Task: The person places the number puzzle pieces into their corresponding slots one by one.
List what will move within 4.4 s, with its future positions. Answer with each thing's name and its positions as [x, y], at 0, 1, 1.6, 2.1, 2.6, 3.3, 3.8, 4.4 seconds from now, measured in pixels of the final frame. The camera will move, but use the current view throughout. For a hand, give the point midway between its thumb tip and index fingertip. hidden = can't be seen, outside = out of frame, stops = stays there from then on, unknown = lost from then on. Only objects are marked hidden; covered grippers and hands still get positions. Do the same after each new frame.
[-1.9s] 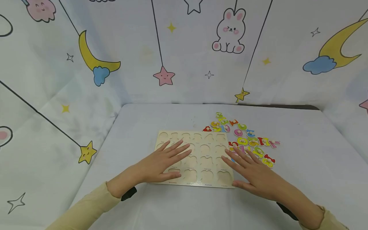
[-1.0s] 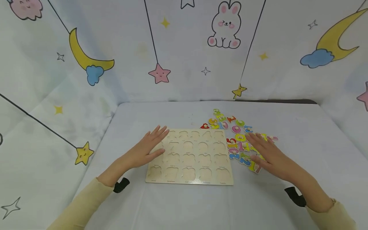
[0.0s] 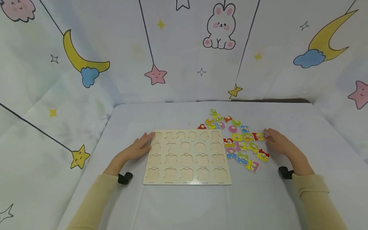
pink number 7 puzzle piece: [267, 136] [267, 136] [267, 137] [259, 135] [241, 129] [191, 134] [173, 142] [171, 147]
right hand: [267, 136] [270, 139] [271, 142] [261, 138] [242, 129] [194, 132] [177, 140] [174, 144]

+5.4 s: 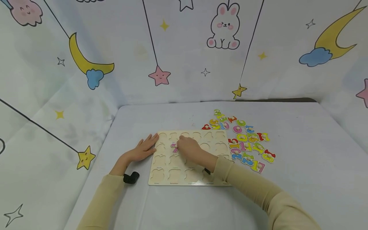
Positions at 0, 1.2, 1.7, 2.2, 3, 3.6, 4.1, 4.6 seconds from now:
right hand: [181, 148] [191, 143] [241, 132] [268, 135] [268, 137] stops

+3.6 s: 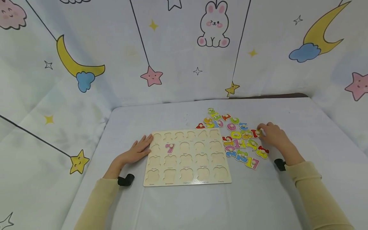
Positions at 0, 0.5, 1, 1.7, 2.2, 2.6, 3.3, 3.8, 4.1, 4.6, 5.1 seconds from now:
yellow and red number 11 puzzle piece: [256, 133] [259, 132] [259, 134] [259, 131] [254, 132] [251, 133] [226, 137] [206, 149] [191, 152] [175, 155] [159, 159]
right hand: [261, 134] [262, 134] [261, 136] [263, 134] [261, 132] [255, 129] [229, 134] [206, 145] [191, 148] [176, 150] [160, 154]

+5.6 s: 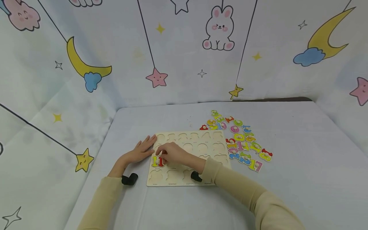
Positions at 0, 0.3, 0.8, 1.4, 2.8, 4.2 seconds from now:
right hand: [159, 157] [158, 157] [159, 158] [159, 161] [185, 167] [230, 148]

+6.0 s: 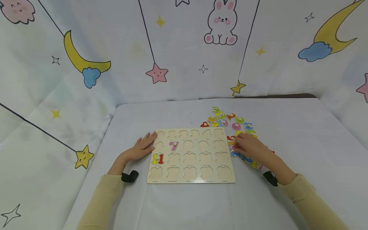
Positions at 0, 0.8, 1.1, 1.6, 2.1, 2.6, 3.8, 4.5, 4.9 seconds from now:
blue and pink number 20 puzzle piece: [235, 151] [242, 152] [240, 154] [232, 157] [226, 166] [225, 172] stops
right hand: [236, 151] [241, 155] [243, 153] [236, 155] [229, 164] [227, 169] [226, 175] [249, 157] [250, 159]

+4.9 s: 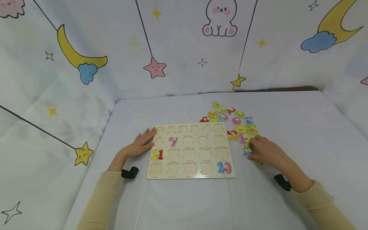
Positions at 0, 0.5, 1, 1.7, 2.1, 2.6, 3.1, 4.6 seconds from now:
green and blue number 12 puzzle piece: [247, 151] [247, 151] [245, 152] [239, 143] [227, 138] [197, 141] [177, 151] [173, 155]
right hand: [251, 155] [251, 154] [248, 156] [242, 144] [230, 137] [198, 137] [176, 147] [174, 155]

